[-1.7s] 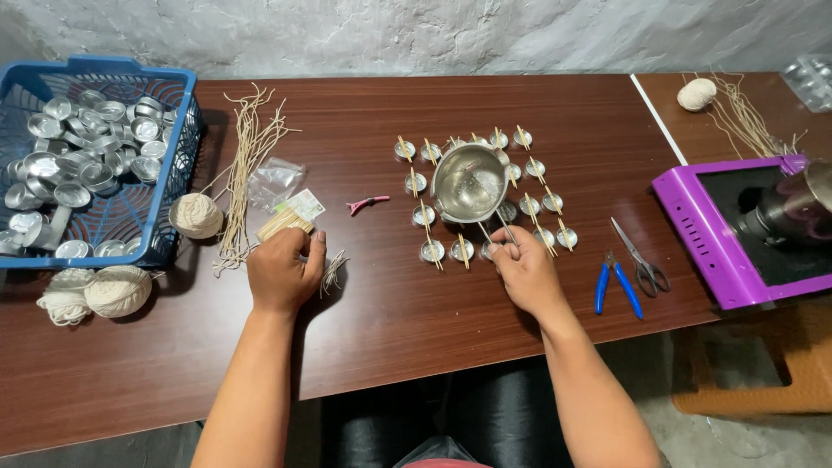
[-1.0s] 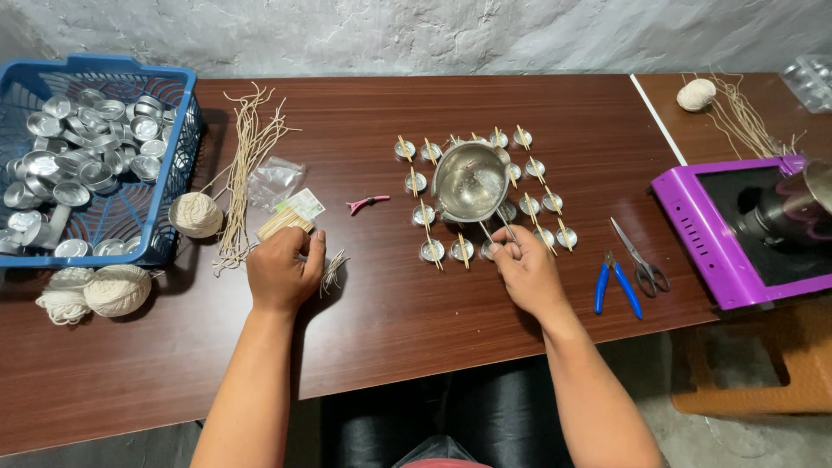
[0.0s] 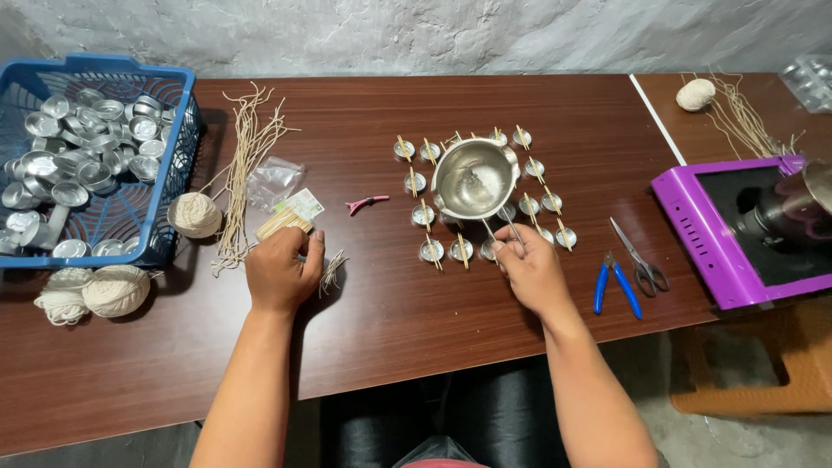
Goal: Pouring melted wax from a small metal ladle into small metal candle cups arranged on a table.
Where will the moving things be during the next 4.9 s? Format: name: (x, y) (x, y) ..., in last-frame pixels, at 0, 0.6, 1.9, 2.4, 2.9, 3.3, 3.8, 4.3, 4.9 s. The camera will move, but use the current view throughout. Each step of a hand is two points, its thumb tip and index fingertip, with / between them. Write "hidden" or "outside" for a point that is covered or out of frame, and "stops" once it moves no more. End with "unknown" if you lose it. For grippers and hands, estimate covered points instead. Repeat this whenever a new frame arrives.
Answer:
small steel ladle with wire handle: (474, 181) (597, 205) (621, 230) (619, 230) (617, 229) (617, 229) (620, 229) (606, 228) (593, 227)
right hand: (496, 248)/(494, 240) (602, 276)/(602, 266) (619, 297)/(617, 290) (619, 297)/(617, 290) (617, 296)/(616, 288) (617, 297)/(615, 289) (617, 296)/(615, 288) (606, 297)/(605, 288) (596, 296)/(595, 288)

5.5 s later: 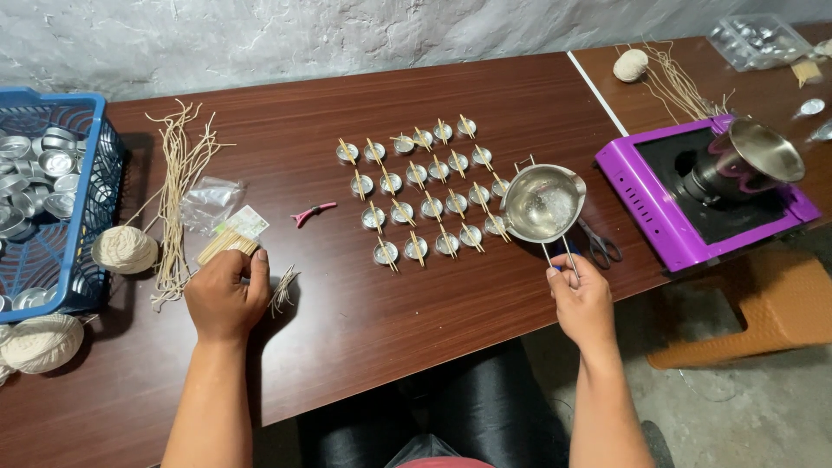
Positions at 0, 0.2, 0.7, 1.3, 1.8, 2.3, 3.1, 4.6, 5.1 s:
small steel ladle with wire handle: (543, 205) (543, 206) (545, 204) (531, 207) (516, 211) (514, 212) (519, 210) (486, 217) (486, 217)
right hand: (553, 273)/(551, 265) (554, 273)/(551, 264) (554, 271)/(552, 263) (547, 277)/(544, 267) (534, 281)/(531, 271) (533, 281)/(530, 272) (535, 280)/(532, 269) (512, 287)/(508, 277) (512, 286)/(507, 276)

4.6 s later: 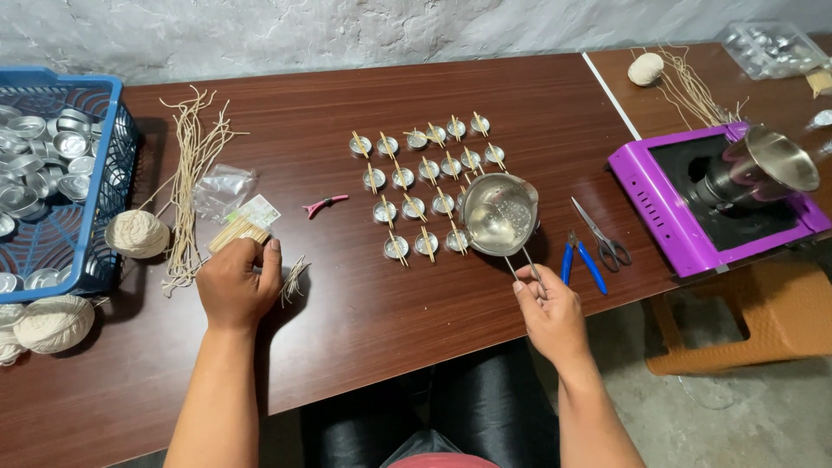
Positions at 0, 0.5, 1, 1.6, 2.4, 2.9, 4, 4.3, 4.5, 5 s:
small steel ladle with wire handle: (498, 216) (498, 216) (499, 216) (491, 210) (462, 218) (462, 217) (466, 208) (439, 214) (435, 215) (430, 215)
right hand: (521, 287)/(517, 277) (521, 286)/(516, 276) (522, 286)/(517, 277) (514, 283)/(511, 272) (491, 289)/(486, 279) (490, 287)/(486, 278) (491, 280)/(487, 270) (471, 284)/(467, 274) (466, 285)/(462, 275) (462, 285)/(458, 277)

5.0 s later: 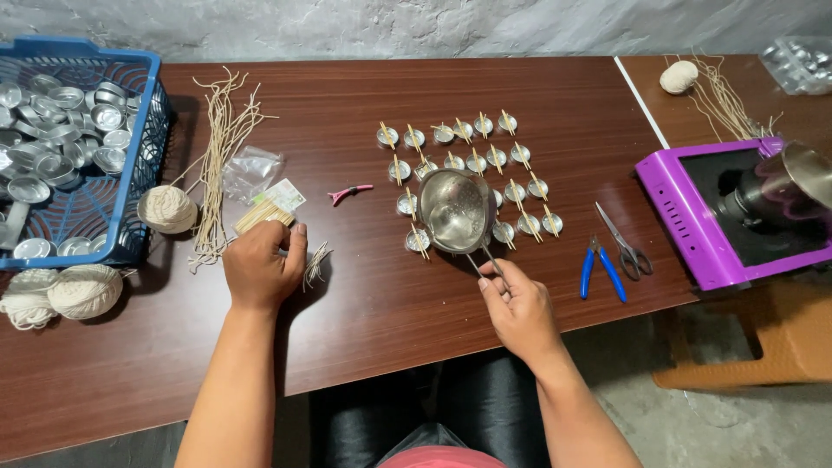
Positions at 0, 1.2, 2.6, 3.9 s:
small steel ladle with wire handle: (456, 212) (459, 209) (509, 165) outside
left hand: (299, 227)/(284, 252) (299, 228)/(285, 252) (251, 249)/(242, 280) (272, 225)/(264, 276)
right hand: (484, 284)/(480, 275) (488, 281)/(484, 271) (533, 247)/(528, 235) outside

